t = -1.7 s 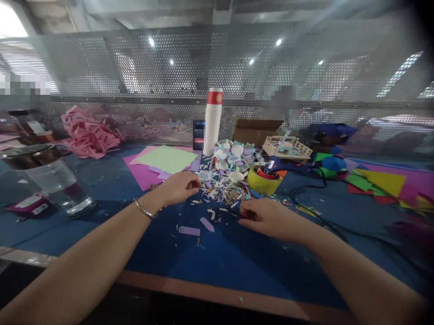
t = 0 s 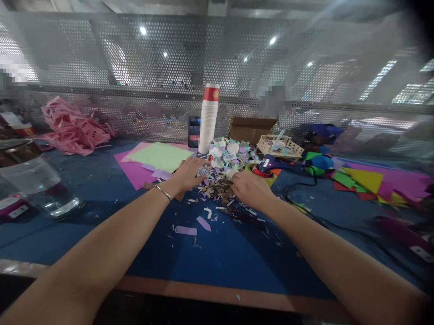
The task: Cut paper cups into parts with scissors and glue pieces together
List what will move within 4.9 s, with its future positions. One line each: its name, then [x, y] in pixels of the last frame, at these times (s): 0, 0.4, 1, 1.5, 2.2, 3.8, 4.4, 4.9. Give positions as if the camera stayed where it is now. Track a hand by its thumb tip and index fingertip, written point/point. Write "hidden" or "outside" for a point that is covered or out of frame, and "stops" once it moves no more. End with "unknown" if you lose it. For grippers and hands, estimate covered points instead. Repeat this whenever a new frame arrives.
round patterned paper cutout: hidden [217, 169] [226, 177] [228, 182] [203, 167] hidden hidden hidden
left hand: [206, 177]/[210, 164] [216, 176]/[218, 162] [221, 173]/[219, 171] [222, 178]/[220, 176] [210, 172]/[201, 158] unknown
right hand: [232, 184]/[232, 186] [238, 177]/[229, 174] [232, 178]/[232, 174] [234, 181]/[236, 179] [241, 178]/[242, 178] [239, 185]/[241, 190] [236, 187]/[237, 192] [240, 184]/[239, 190]

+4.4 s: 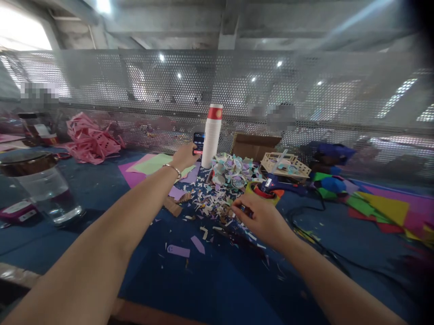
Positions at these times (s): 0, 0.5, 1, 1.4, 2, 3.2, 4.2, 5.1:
red and white paper cup: [216, 114] [216, 114] [216, 107] [216, 102] [220, 137] [244, 190] [213, 231] [213, 231]
red and white paper cup: hidden hidden hidden hidden hidden [209, 193] [228, 188] [222, 191]
left hand: [200, 155]/[197, 150] [217, 126]/[207, 112] [219, 117]/[211, 107] [221, 111]/[210, 101] [215, 140]/[216, 138] [203, 206]/[202, 193] [208, 193]/[205, 175] [215, 203]/[217, 194]
right hand: [233, 207]/[235, 213] [237, 205]/[237, 211] [238, 205]/[236, 210] [237, 205]/[236, 210] [239, 199]/[237, 204] [245, 190]/[251, 185] [233, 195]/[242, 188] [232, 201]/[231, 195]

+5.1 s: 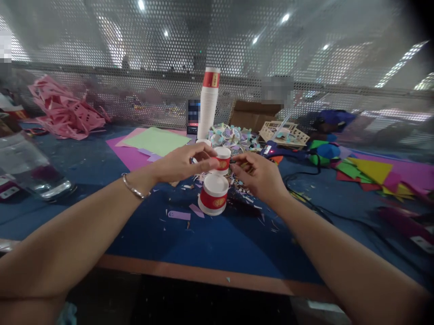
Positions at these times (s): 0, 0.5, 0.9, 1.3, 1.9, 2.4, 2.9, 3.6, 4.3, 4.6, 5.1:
red and white paper cup: [214, 195] [211, 159] [213, 166] [191, 156] [202, 186] [202, 186] [205, 191] [208, 148] [205, 143] [202, 141] [210, 150]
red and white paper cup: hidden hidden hidden [219, 174] [227, 155] [224, 140] [222, 161] stops
dark scissors: [244, 205] [244, 205] [244, 205] [244, 205] [244, 205] [244, 205] [244, 205] [234, 203] [235, 201] [235, 201] [237, 183]
left hand: [217, 166]/[218, 159] [215, 149]/[209, 147] [215, 146]/[203, 158] [198, 140]/[189, 150] [231, 153]/[225, 145] [228, 144]/[223, 133] [219, 191]/[216, 176] [206, 145]/[206, 148] [206, 149]/[196, 141] [205, 150]/[191, 140] [212, 159]/[199, 146]
right hand: [232, 166]/[231, 161] [230, 169]/[226, 161] [235, 167]/[231, 166] [240, 170]/[239, 171] [245, 166]/[244, 162] [242, 163]/[243, 157] [243, 169]/[244, 173] [240, 205]/[239, 204] [234, 210]/[240, 207] [235, 214]/[240, 210] [228, 186]/[232, 188]

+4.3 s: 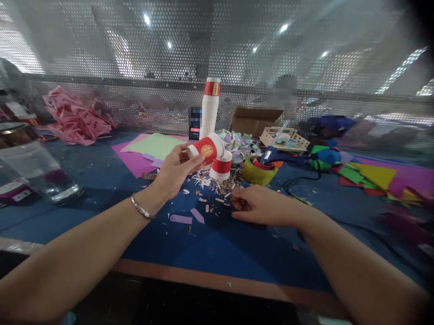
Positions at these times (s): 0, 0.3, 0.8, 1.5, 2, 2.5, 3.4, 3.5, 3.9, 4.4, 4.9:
red and white paper cup: [206, 150] [204, 148] [211, 156] [225, 166] [224, 172] [221, 171] [212, 162] [212, 162] [213, 164] [215, 168] [216, 169]
dark scissors: [235, 206] [236, 205] [237, 187] [252, 166] [254, 169] [254, 165] [227, 184] [228, 184] [227, 186] [225, 187] [225, 183]
left hand: [207, 155]/[198, 147] [206, 156]/[193, 147] [213, 164]/[200, 152] [226, 184]/[214, 163] [214, 182]/[226, 170] [223, 195]/[226, 155] [223, 190]/[207, 134] [223, 189]/[208, 134] [224, 193]/[211, 137] [222, 197]/[216, 145] [221, 197]/[218, 145]
right hand: [235, 214]/[241, 212] [236, 218]/[241, 215] [228, 190]/[233, 193] [239, 168]/[243, 164] [242, 171]/[257, 185] [244, 169]/[244, 173] [226, 189]/[224, 189] [225, 190]/[224, 190] [224, 189]/[225, 193] [222, 191]/[224, 195] [220, 187]/[220, 195]

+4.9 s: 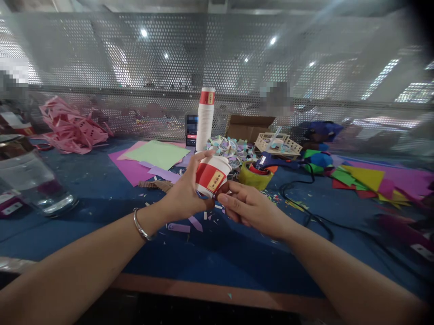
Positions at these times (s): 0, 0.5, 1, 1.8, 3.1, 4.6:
red and white paper cup: [212, 177] [212, 177] [218, 172] [222, 168] stops
left hand: [218, 205]/[213, 154] [217, 206]/[214, 153] [217, 191]/[226, 176] [221, 184]/[230, 180] [221, 185]/[223, 183] [219, 190]/[220, 182]
right hand: [216, 195]/[217, 203] [217, 192]/[215, 200] [219, 190]/[216, 196] [225, 184]/[225, 192] [224, 187]/[223, 196] [222, 190]/[222, 201]

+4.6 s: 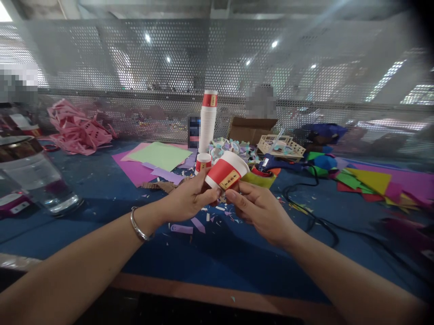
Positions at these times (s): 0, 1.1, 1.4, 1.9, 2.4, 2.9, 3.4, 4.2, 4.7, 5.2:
red and white paper cup: [227, 172] [234, 165] [236, 166] [231, 162] [233, 165] [231, 166] [230, 168] [230, 169] [231, 167] [232, 164]
dark scissors: [229, 193] [235, 188] [236, 187] hidden hidden hidden hidden hidden hidden hidden
left hand: [223, 191]/[224, 183] [223, 176]/[230, 166] [228, 181]/[232, 163] [223, 173]/[221, 155] [226, 180]/[221, 157] [226, 178]/[220, 158] [227, 180]/[220, 159] [227, 182]/[221, 159] [227, 181]/[220, 160] [223, 172]/[214, 165]
right hand: [226, 190]/[226, 201] [233, 183]/[235, 197] [233, 183]/[237, 197] [233, 180]/[237, 194] [232, 180]/[238, 196] stops

